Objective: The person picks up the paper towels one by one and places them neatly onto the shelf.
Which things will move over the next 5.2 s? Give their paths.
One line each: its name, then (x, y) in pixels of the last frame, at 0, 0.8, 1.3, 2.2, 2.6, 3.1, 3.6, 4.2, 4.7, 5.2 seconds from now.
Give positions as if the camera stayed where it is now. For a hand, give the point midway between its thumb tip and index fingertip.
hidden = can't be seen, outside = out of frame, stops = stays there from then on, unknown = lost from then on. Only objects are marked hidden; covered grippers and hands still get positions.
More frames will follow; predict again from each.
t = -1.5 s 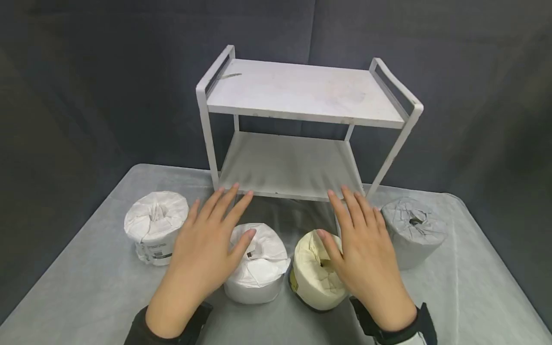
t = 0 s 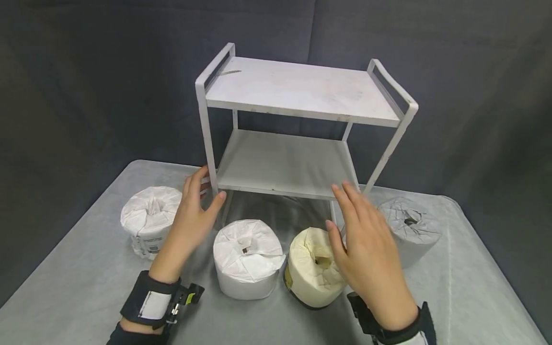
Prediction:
gray-wrapped paper roll with cartoon print: (409, 231) (409, 231) (409, 231) (409, 231) (409, 231) (409, 231) (409, 231) (409, 231) (371, 227) (366, 221)
left hand: (222, 179) (230, 191) (228, 190) (229, 189) (229, 189) (229, 191) (229, 193) stops
right hand: (330, 203) (346, 200) (374, 197) (400, 200) (396, 211) (391, 220) (388, 223) (386, 222) stops

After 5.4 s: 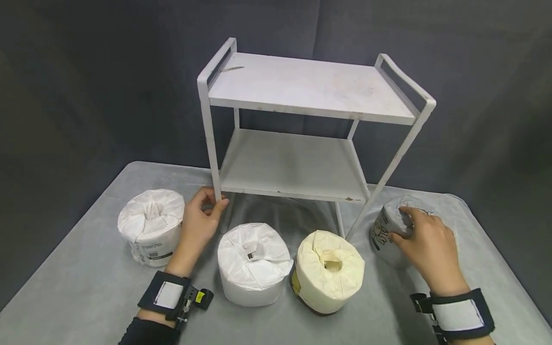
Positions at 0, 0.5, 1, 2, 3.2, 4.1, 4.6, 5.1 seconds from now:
gray-wrapped paper roll with cartoon print: (403, 231) (404, 232) (413, 232) (452, 245) (437, 252) (409, 250) (398, 246) (381, 239)
right hand: (392, 219) (400, 223) (406, 225) (443, 238) (434, 255) (404, 254) (395, 252) (380, 246)

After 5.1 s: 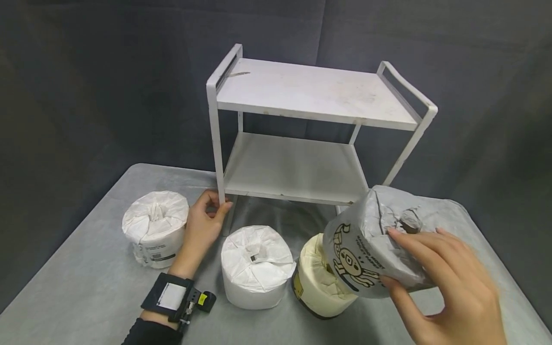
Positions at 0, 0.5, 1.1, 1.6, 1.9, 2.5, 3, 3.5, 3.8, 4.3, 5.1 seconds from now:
gray-wrapped paper roll with cartoon print: (386, 241) (371, 239) (358, 229) (352, 221) (353, 217) (349, 209) (344, 202) (343, 195) (344, 191) (344, 185) (344, 178)
right hand: (384, 248) (371, 246) (359, 233) (351, 225) (352, 219) (347, 210) (343, 203) (341, 193) (340, 186) (339, 181) (337, 172)

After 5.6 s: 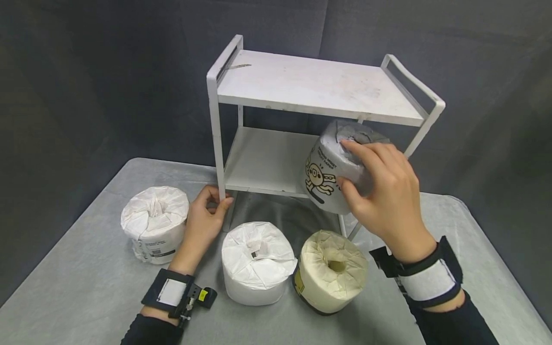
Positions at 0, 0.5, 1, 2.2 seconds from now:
right hand: (341, 161) (341, 155) (340, 150) (339, 143)

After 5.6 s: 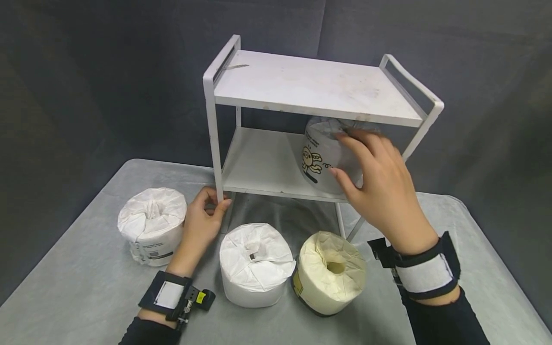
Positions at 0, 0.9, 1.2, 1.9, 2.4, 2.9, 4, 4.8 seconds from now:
right hand: (334, 155) (335, 182) (335, 191) (332, 218) (329, 235) (332, 248) (332, 275) (326, 283)

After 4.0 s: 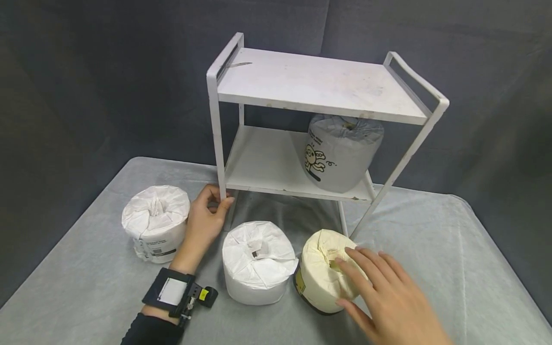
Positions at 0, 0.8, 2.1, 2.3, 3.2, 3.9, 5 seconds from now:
right hand: (334, 273) (329, 281) (321, 282) (321, 281) (322, 279) (323, 277) (330, 275)

